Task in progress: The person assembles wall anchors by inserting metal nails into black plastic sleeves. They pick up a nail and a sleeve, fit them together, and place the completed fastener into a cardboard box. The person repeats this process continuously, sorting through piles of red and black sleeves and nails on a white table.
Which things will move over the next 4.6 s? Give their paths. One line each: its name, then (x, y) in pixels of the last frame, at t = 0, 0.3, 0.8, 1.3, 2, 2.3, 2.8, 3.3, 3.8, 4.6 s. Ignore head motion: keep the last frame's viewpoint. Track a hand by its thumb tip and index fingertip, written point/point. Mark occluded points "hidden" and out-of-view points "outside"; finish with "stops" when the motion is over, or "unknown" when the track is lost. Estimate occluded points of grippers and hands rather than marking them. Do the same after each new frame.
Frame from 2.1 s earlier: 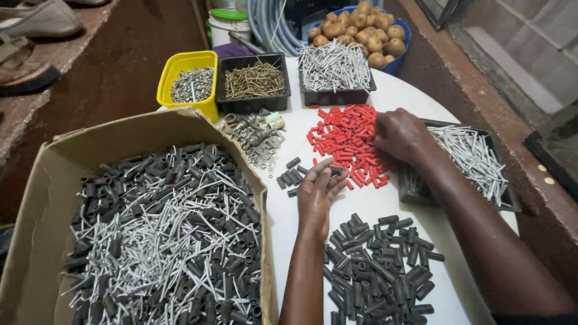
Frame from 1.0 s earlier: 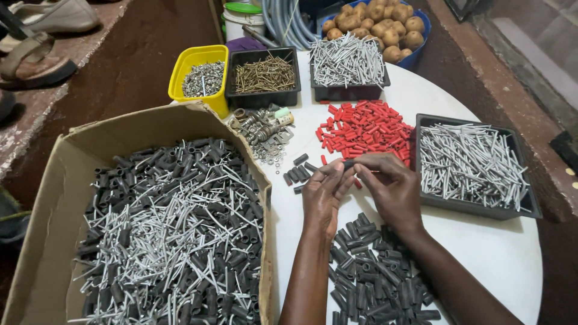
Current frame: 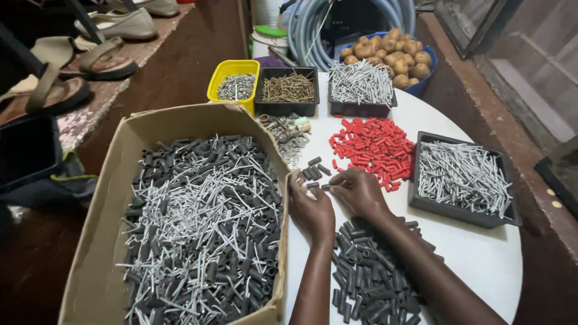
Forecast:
black plastic sleeve: hidden hidden hidden hidden (337, 182) (342, 178) (344, 178) (346, 179) (348, 175) (350, 162)
left hand: (313, 190)/(298, 171) (317, 195)/(301, 173) (317, 194)/(298, 173) (328, 177)/(322, 164) (347, 180)/(346, 175) (346, 182)/(342, 175) (343, 180)/(340, 178) (346, 183)/(345, 177) (344, 179)/(341, 177) (360, 166)/(361, 156)
right hand: (333, 192)/(331, 183) (336, 184)/(334, 167) (328, 181)/(321, 171) (375, 214)/(369, 198) (401, 172)/(409, 158) (383, 171)/(378, 163) (380, 167)/(380, 163) (372, 164)/(370, 160) (358, 167)/(364, 166) (373, 131)/(366, 121)

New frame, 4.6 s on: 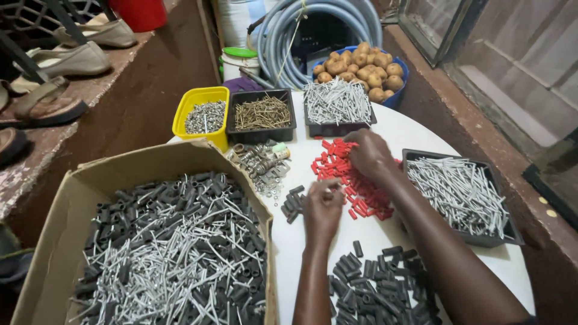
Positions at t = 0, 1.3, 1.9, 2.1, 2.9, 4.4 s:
black plastic sleeve: (332, 188) (346, 187) (346, 187) (342, 184) (317, 224) hidden
left hand: (343, 192)/(343, 181) (339, 188)/(342, 190) (339, 185)/(340, 189) (333, 182)/(337, 186) (277, 179)/(287, 178) (345, 248)/(347, 237)
right hand: (352, 149)/(344, 139) (368, 179)/(358, 177) (357, 188)/(354, 187) (352, 190)/(350, 180) (324, 229)/(321, 218) outside/(408, 280)

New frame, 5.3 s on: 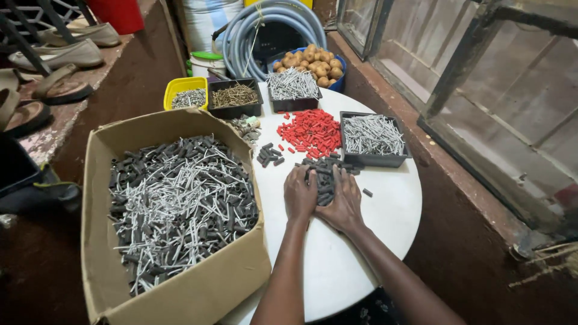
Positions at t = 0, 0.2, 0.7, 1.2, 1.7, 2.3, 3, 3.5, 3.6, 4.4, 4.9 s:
pile of black plastic sleeves: (325, 181) (326, 179) (324, 184) (320, 167) stops
black plastic sleeve: hidden hidden hidden hidden (297, 135) (293, 138) (293, 140) (297, 134) (297, 135) (305, 133) (302, 118)
small red plastic insert: hidden hidden hidden hidden hidden (300, 122) (302, 133) (304, 134) hidden hidden hidden
left hand: (313, 170)/(309, 167) (308, 172)/(306, 165) (302, 156)/(299, 149) (299, 143)/(300, 142) (299, 136)/(300, 134) (287, 142)/(288, 137) (287, 143)/(287, 142) (291, 140)/(292, 140) (292, 140)/(291, 140) (304, 137)/(301, 133) (306, 139)/(308, 137)
right hand: (309, 210)/(335, 166) (313, 207)/(339, 162) (322, 175)/(328, 170) (324, 167)/(327, 167) (302, 142)/(302, 139) (301, 125)/(301, 119) (306, 135)/(305, 130) (308, 132)/(308, 127) (303, 138)/(303, 133) (307, 140)/(310, 131) (308, 128)/(309, 121)

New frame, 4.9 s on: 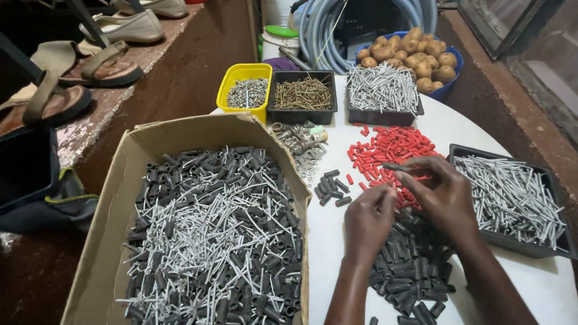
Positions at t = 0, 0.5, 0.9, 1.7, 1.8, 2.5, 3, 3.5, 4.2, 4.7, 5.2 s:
black plastic sleeve: (394, 167) (324, 207) stops
black plastic sleeve: hidden hidden (393, 214) (383, 207) (383, 211) (387, 194) (389, 186) (387, 186) (381, 186) stops
left hand: (391, 193)/(392, 186) (400, 211)/(397, 208) (401, 218)/(397, 213) (391, 210)/(388, 200) (393, 220)/(388, 206) (396, 201)/(390, 191) (384, 189)/(382, 185) (383, 189)/(383, 188) (372, 183)/(376, 182) stops
right hand: (398, 178)/(403, 168) (334, 207)/(334, 198) (352, 182)/(358, 178) (417, 187)/(420, 169) (412, 184)/(416, 178) (406, 188)/(404, 173) (403, 187)/(402, 176) (399, 185)/(398, 176) (390, 191)/(389, 173) (382, 205)/(385, 173) (379, 201)/(380, 179)

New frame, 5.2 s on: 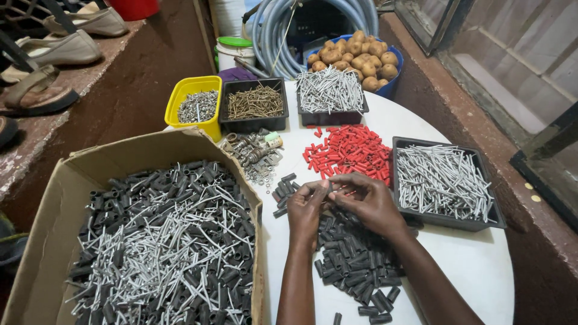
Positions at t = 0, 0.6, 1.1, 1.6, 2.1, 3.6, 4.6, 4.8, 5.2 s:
black plastic sleeve: (331, 187) (291, 184) hidden hidden hidden hidden hidden hidden hidden
black plastic sleeve: hidden hidden hidden (288, 178) (324, 183) (326, 181) (284, 195) hidden hidden
left hand: (327, 182)/(329, 182) (347, 201)/(348, 196) (290, 184)/(296, 177) (278, 183)/(288, 176) (332, 184)/(326, 175) (318, 180)/(317, 185) (293, 198)/(285, 195) (323, 167)/(318, 160) (347, 147)/(337, 138)
right hand: (331, 198)/(330, 177) (294, 193)/(290, 176) (325, 187)/(323, 180) (312, 196)/(317, 189) (328, 183)/(328, 174) (335, 179)/(338, 170) (358, 168)/(357, 152) (406, 151)/(403, 138) (404, 151)/(406, 136)

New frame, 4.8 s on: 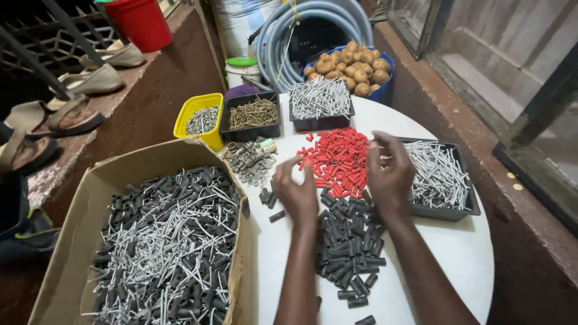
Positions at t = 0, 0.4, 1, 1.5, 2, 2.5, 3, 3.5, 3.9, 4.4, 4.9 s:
small red plastic insert: hidden hidden hidden hidden (310, 153) (307, 190) (309, 183) (309, 182) (315, 179) (318, 182) (325, 174)
left hand: (308, 165)/(302, 159) (340, 149)/(332, 141) (340, 143)/(342, 138) (341, 153)/(341, 140) (313, 153)/(308, 153) (308, 192)/(305, 184) (307, 184)/(308, 177) (304, 184)/(306, 179) (307, 179)/(308, 175) (310, 182)/(312, 178) (318, 184)/(319, 170)
right hand: (375, 145)/(373, 133) (377, 146)/(378, 133) (381, 147)/(382, 131) (383, 145)/(383, 130) (339, 160)/(339, 152) (328, 193)/(323, 194) (324, 181)/(319, 175) (323, 180)/(317, 173) (329, 176)/(323, 181) (329, 177)/(327, 184) (332, 172)/(332, 175)

